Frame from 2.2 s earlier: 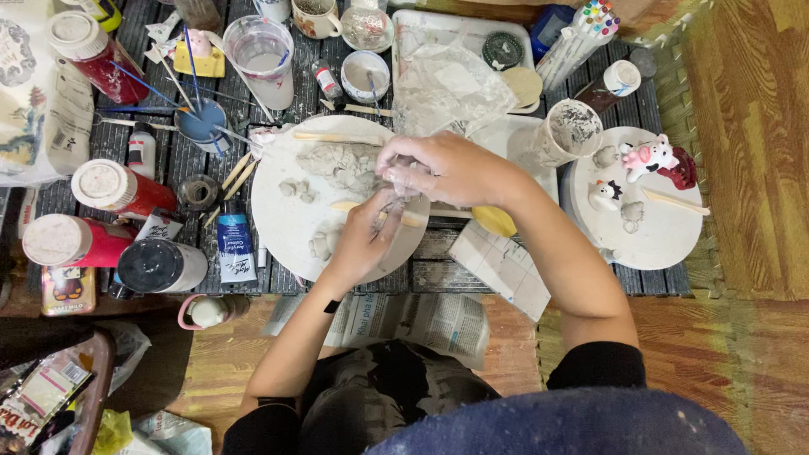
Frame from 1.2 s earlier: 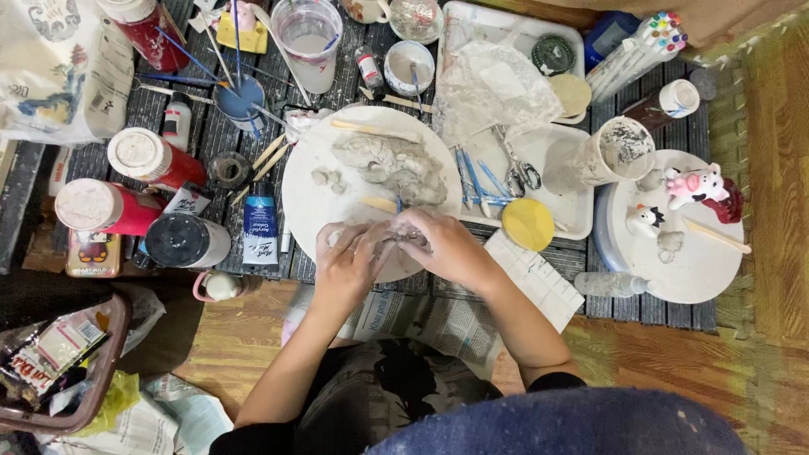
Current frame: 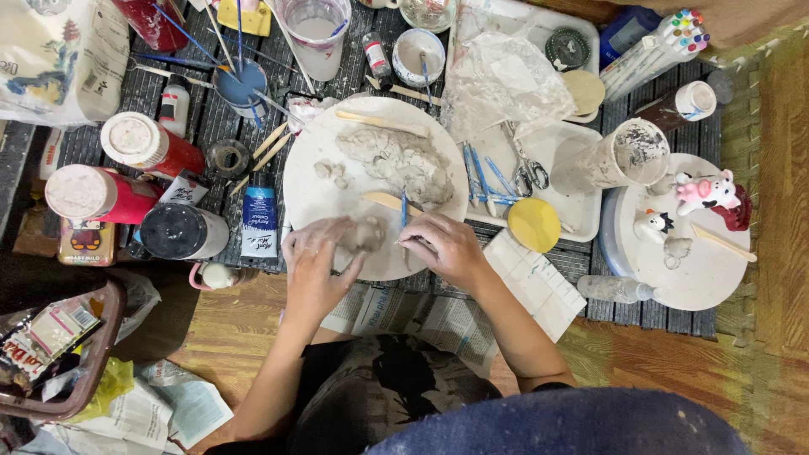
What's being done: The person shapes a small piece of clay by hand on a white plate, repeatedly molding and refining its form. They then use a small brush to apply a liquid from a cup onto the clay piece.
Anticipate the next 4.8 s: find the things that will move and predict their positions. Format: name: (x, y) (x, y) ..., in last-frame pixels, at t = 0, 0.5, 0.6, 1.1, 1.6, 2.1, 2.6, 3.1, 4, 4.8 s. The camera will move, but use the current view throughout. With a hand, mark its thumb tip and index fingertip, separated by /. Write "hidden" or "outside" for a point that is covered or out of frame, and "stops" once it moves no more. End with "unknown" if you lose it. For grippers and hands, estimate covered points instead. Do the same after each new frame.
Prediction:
left hand: (363, 258)/(349, 230) (372, 258)/(360, 220) (372, 257)/(361, 223) (373, 259)/(362, 222) (391, 248)/(387, 234) (393, 246)/(388, 238) (391, 244)/(388, 235) stops

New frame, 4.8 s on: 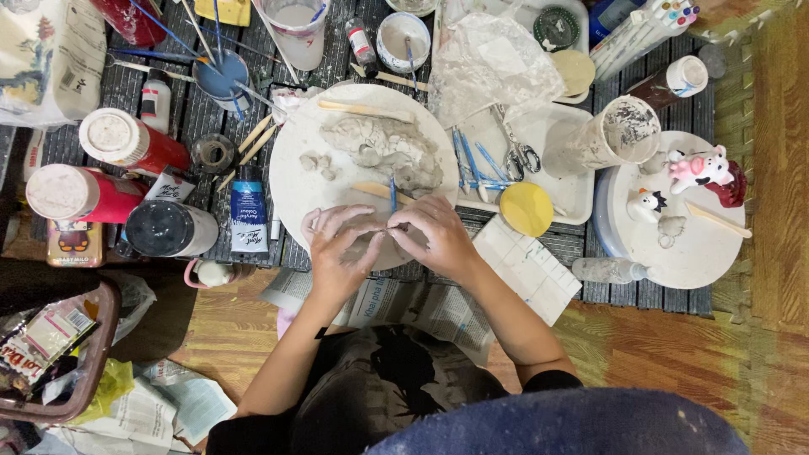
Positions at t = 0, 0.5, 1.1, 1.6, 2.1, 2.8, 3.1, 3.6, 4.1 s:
small grey clay figure: (356, 237) (356, 237) (355, 230) (361, 218) (372, 219) (383, 229) (379, 235) stops
left hand: (381, 236)/(379, 228) (372, 250)/(352, 207) (368, 247)/(350, 213) (382, 223)/(353, 180) (389, 218)/(360, 185) (397, 225)/(372, 192) (393, 230)/(370, 195) (396, 234)/(375, 198) (398, 239)/(377, 202)
right hand: (393, 232)/(395, 224) (394, 222)/(395, 214) (389, 217)/(392, 212) (409, 202)/(409, 194) (412, 206)/(413, 196) (415, 209)/(416, 198) stops

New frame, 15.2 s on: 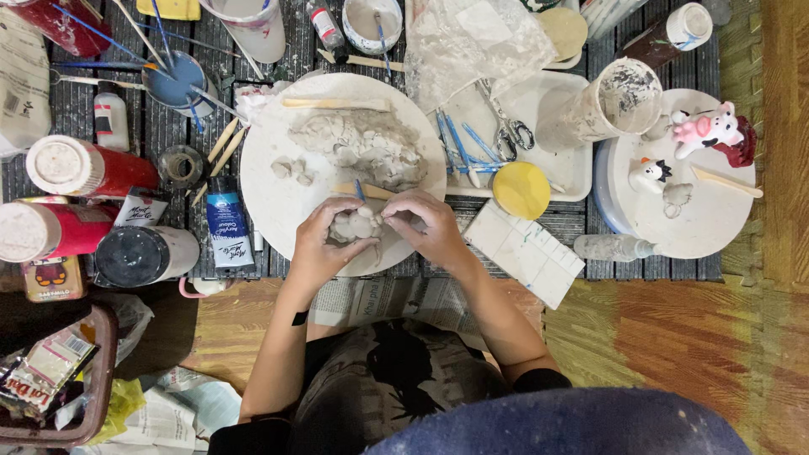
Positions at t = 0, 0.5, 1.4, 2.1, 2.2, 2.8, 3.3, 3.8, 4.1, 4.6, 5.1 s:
left hand: (375, 241)/(357, 203) (373, 241)/(356, 202) (376, 242)/(357, 202) (371, 248)/(357, 200) (371, 247)/(357, 199) (361, 234)/(349, 201) (370, 229)/(353, 206) (369, 227)/(366, 215) (364, 229)/(364, 217) (357, 241)/(342, 206) (362, 243)/(349, 212)

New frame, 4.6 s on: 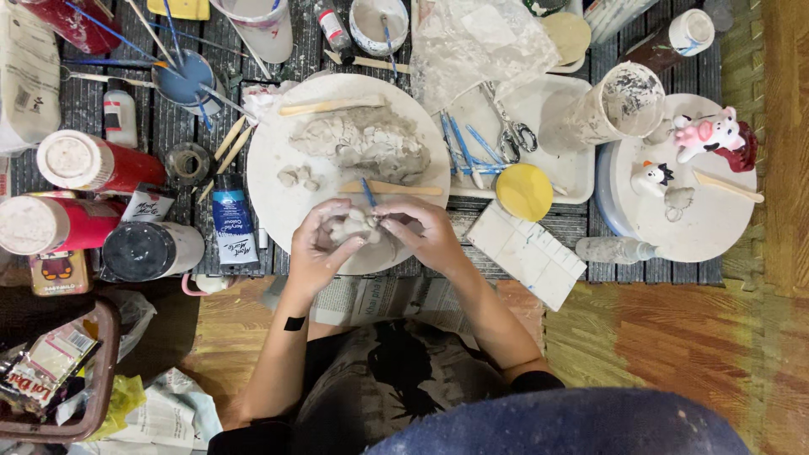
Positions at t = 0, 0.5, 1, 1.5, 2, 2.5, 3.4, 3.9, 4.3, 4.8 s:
left hand: (362, 241)/(348, 206) (367, 244)/(355, 212) (369, 244)/(356, 212) (367, 245)/(357, 211) (370, 245)/(360, 214) (372, 246)/(360, 218) (364, 240)/(337, 207) (365, 236)/(347, 220) (369, 239)/(353, 228) (366, 242)/(357, 231)
right hand: (386, 223)/(380, 211) (387, 222)/(385, 215) (390, 223)/(387, 213) (396, 235)/(397, 229) (393, 228)/(389, 214) (389, 229)/(388, 220) (381, 246)/(376, 227) (385, 249)/(381, 231) stops

